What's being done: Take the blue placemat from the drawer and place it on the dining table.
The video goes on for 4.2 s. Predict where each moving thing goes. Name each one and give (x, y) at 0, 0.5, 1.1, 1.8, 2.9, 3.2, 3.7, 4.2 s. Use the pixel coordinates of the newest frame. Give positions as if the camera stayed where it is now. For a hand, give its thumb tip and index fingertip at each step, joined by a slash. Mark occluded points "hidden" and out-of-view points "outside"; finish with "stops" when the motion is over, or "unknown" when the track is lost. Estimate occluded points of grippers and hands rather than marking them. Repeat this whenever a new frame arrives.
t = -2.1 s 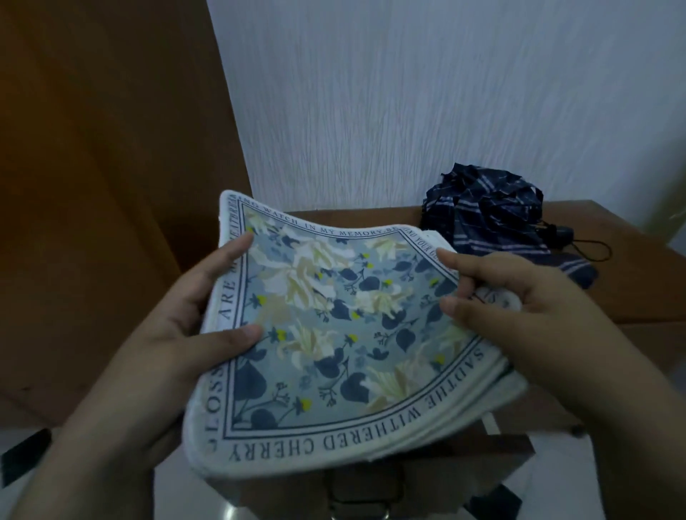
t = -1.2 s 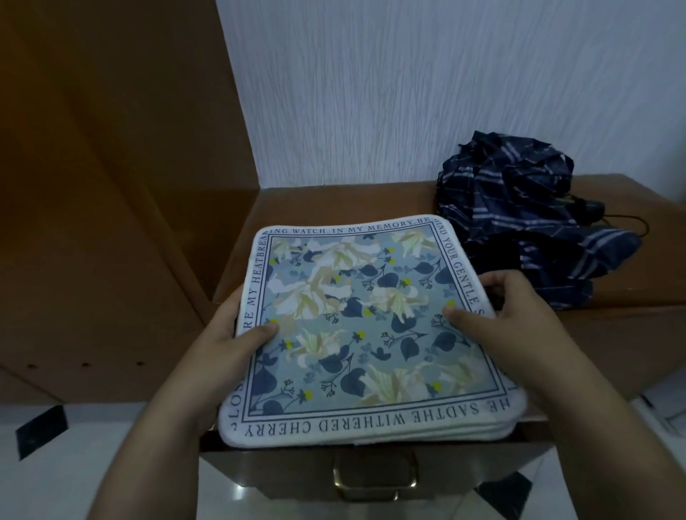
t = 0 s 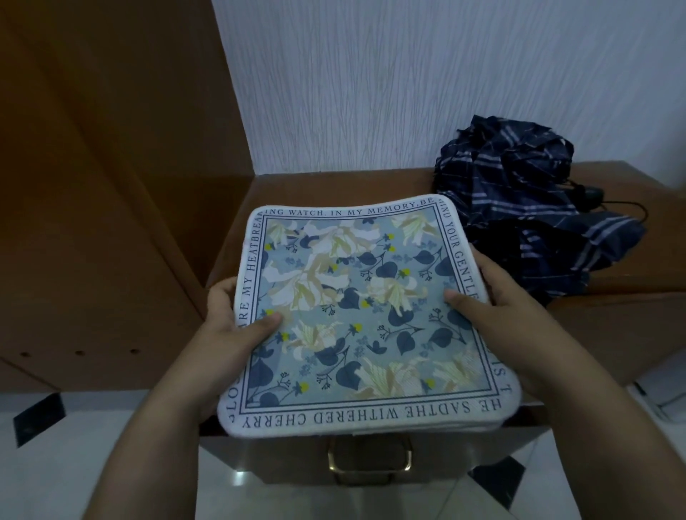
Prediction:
left hand: (279, 314)/(255, 274) (290, 305)/(288, 264) unknown
right hand: (445, 290)/(459, 242) (427, 304)/(432, 256) unknown

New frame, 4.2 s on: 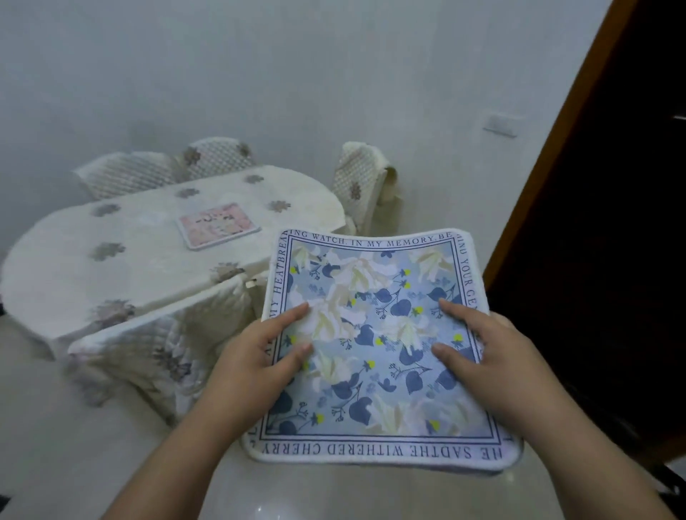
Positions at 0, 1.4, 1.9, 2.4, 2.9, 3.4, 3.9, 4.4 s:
blue floral placemat: (373, 338) (226, 196) (224, 203) (221, 212) (223, 216) (221, 217) (220, 217) (219, 211)
stack of floral placemats: (375, 342) (234, 217) (229, 220) (226, 225) (228, 229) (225, 229) (223, 230) (216, 231)
left hand: (310, 343)/(306, 302) (193, 212)/(186, 188) (197, 217)/(193, 204) (211, 227)/(197, 224) (214, 244)/(198, 234) (213, 247)/(196, 240) (212, 245)/(195, 236) (196, 225)/(192, 228)
right hand: (434, 343)/(441, 297) (259, 195)/(254, 176) (260, 205)/(249, 198) (249, 220)/(251, 213) (252, 233)/(257, 216) (249, 231)/(256, 214) (250, 231)/(259, 217) (246, 218)/(251, 215)

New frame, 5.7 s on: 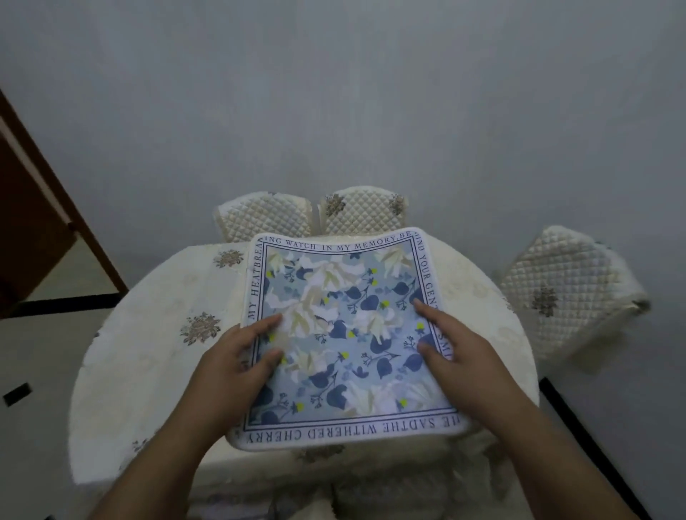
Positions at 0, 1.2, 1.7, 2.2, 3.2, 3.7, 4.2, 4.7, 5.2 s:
blue floral placemat: (345, 330) hidden hidden outside outside outside outside outside (12, 171)

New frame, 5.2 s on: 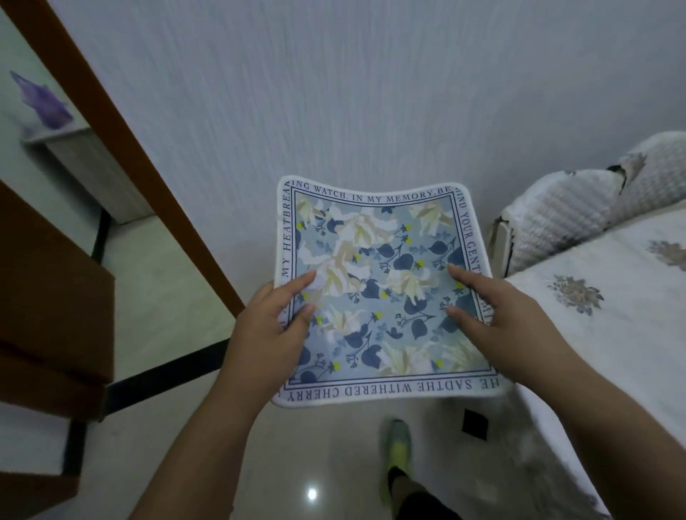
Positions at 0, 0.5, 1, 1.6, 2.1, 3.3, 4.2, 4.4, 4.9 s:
blue floral placemat: (383, 287) (399, 160) (464, 114) (505, 98) (573, 79) outside outside outside outside
left hand: (309, 302)/(314, 272) (350, 168)/(356, 146) (420, 115)/(431, 98) (470, 93)/(484, 81) (535, 73)/(550, 60) outside outside outside outside
right hand: (450, 308)/(451, 264) (443, 183)/(449, 156) (499, 145)/(515, 124) (528, 136)/(557, 118) (593, 112)/(622, 96) outside outside outside outside

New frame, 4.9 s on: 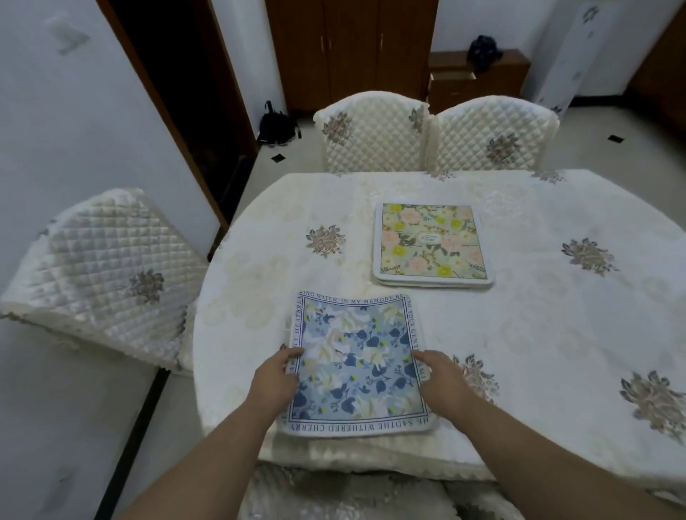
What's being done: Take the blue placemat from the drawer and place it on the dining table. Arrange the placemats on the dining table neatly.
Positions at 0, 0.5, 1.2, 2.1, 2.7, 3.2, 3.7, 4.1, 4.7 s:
left hand: (290, 376)/(303, 350) (291, 374)/(297, 350) (361, 400)/(349, 365) (341, 361)/(328, 334) (344, 366)/(328, 337) (345, 367)/(329, 338) (339, 318)/(328, 292) (365, 292)/(351, 271) (385, 273)/(390, 256)
right hand: (433, 388)/(413, 354) (442, 409)/(422, 368) (377, 409)/(383, 374) (406, 393)/(418, 366) (385, 319)/(398, 296) (407, 358)/(420, 330) stops

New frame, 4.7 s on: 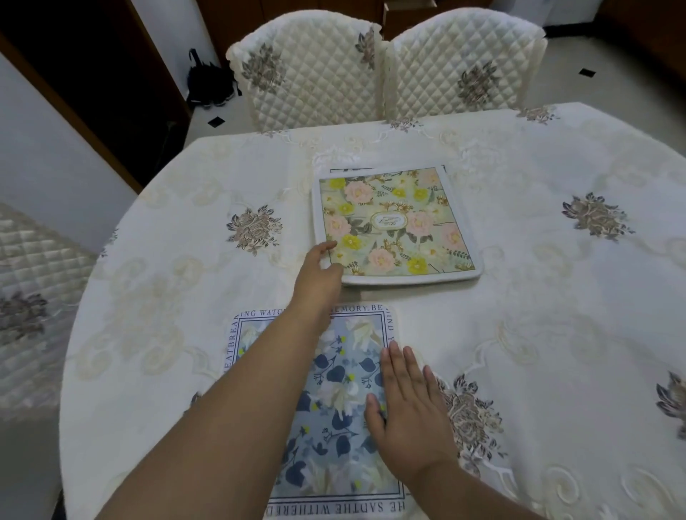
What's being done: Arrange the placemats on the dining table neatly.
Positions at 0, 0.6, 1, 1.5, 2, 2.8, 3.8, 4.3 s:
yellow-green floral placemat: (391, 223) (361, 308) (492, 353) (631, 385) (618, 385) stops
left hand: (334, 273)/(339, 247) (340, 385)/(354, 376) (459, 434)/(464, 399) (573, 457)/(573, 425) (538, 473)/(539, 435) (642, 484)/(625, 429) (604, 481)/(568, 429) (586, 437)/(539, 392)
right hand: (374, 395)/(390, 348) (467, 336)/(463, 323) (627, 416)/(608, 370) outside outside outside (614, 326)/(606, 292) (662, 387)/(670, 347)

